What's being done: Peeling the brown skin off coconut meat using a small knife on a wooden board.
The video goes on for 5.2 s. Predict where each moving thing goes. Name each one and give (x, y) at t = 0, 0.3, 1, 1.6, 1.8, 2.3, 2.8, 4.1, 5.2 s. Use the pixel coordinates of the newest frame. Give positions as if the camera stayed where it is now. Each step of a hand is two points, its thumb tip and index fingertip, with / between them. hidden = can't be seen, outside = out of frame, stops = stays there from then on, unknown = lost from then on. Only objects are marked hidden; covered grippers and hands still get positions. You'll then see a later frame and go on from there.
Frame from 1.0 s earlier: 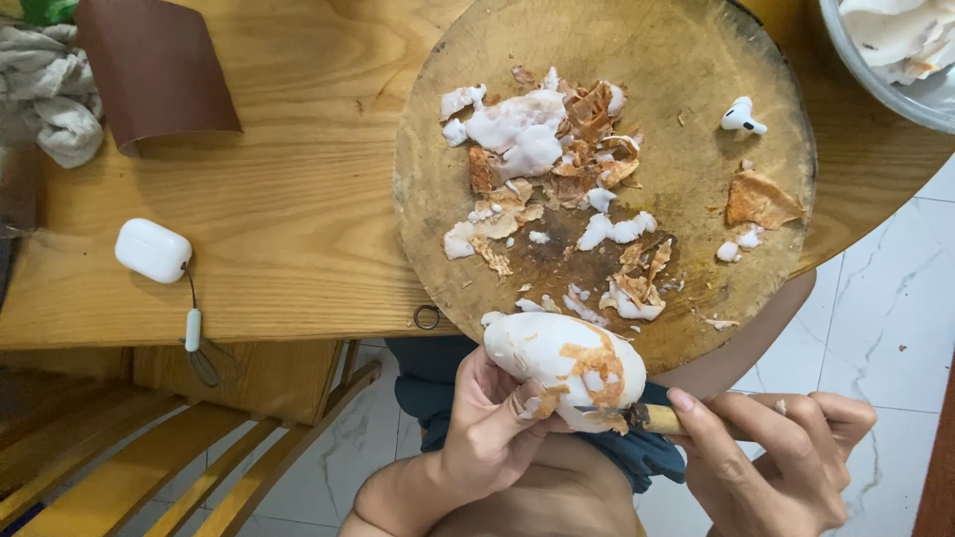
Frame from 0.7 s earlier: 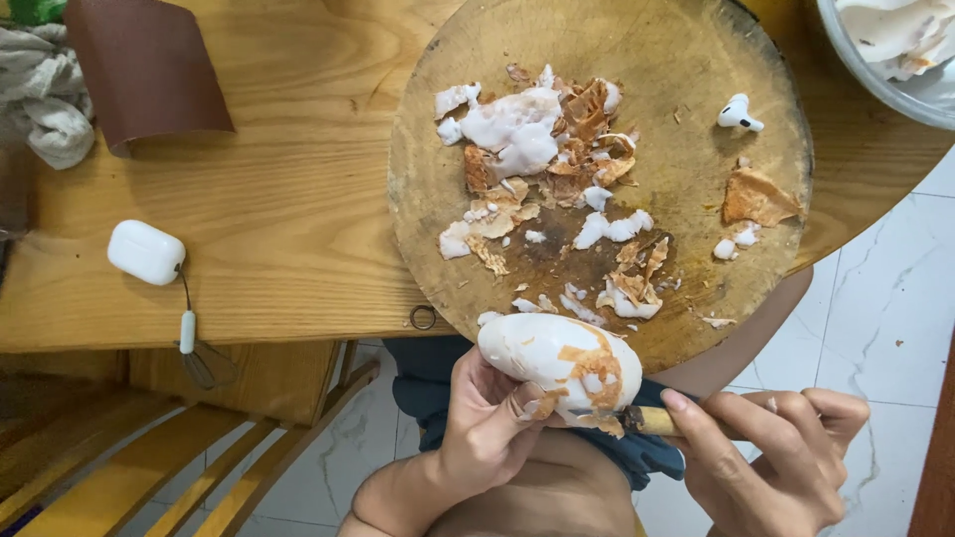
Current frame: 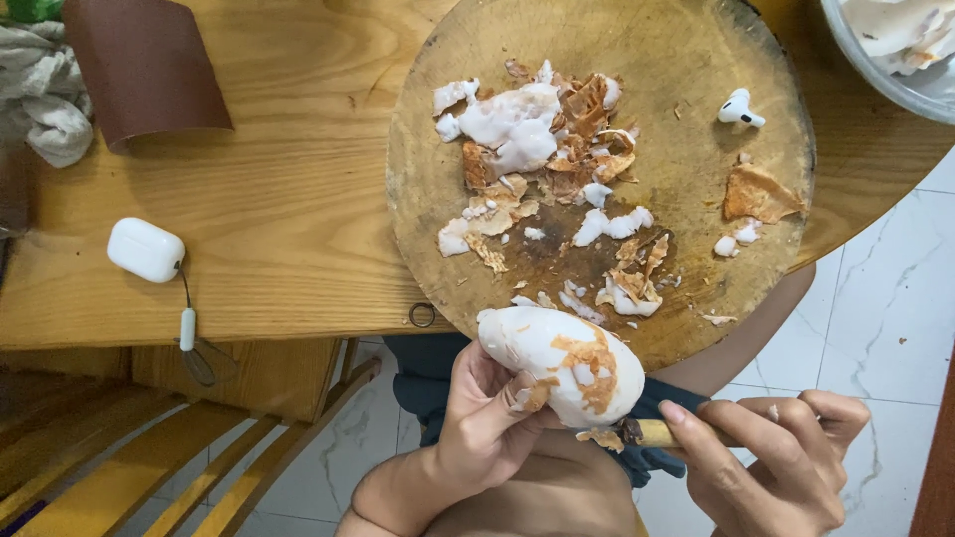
white coconut meat with brown skin patches: (563, 364) (560, 365) (567, 371) (568, 372) (569, 374) (568, 377) (566, 379) (566, 392) (553, 378)
small wooden-handled knife: (649, 433) (651, 427) (656, 430) (657, 431) (659, 430) (659, 432) (668, 429) stops
left hand: (535, 384)/(542, 336) (536, 391)/(539, 337) (540, 392)/(547, 339) (543, 396)/(549, 344) (546, 397)/(552, 340) (547, 402)/(550, 343) (543, 405)/(543, 348) (550, 420)/(553, 365) (535, 416)/(530, 351)
right hand: (709, 420)/(668, 411) (700, 413)/(672, 398) (720, 416)/(675, 403) (727, 415)/(677, 401) (735, 415)/(677, 400) (731, 419)/(681, 402) (708, 411)/(686, 397) (723, 422)/(685, 400) (720, 418)/(688, 401)

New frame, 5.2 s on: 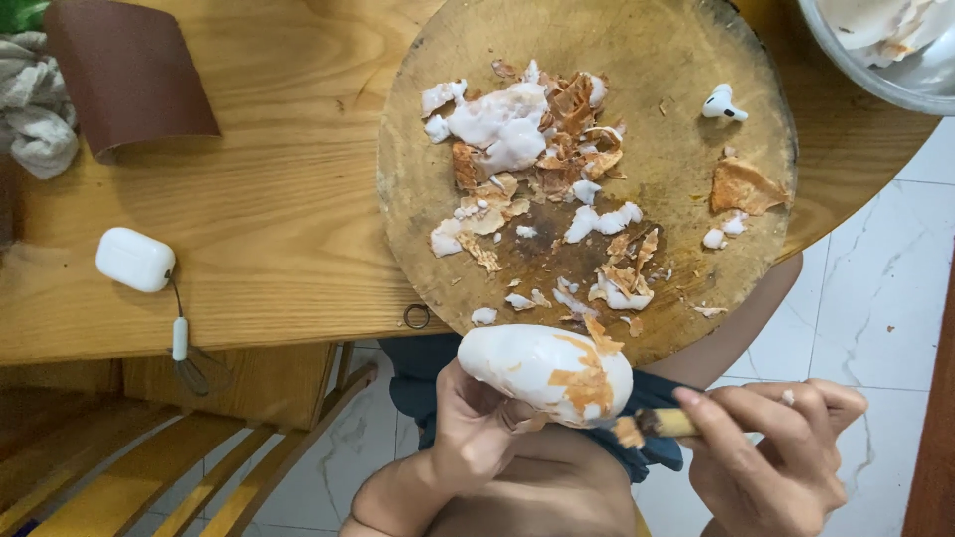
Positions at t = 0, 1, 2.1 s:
left hand: (531, 410)/(525, 347) (532, 396)/(551, 345) (527, 397)/(530, 341)
right hand: (712, 405)/(681, 390) (734, 404)/(678, 405) (728, 416)/(676, 406)

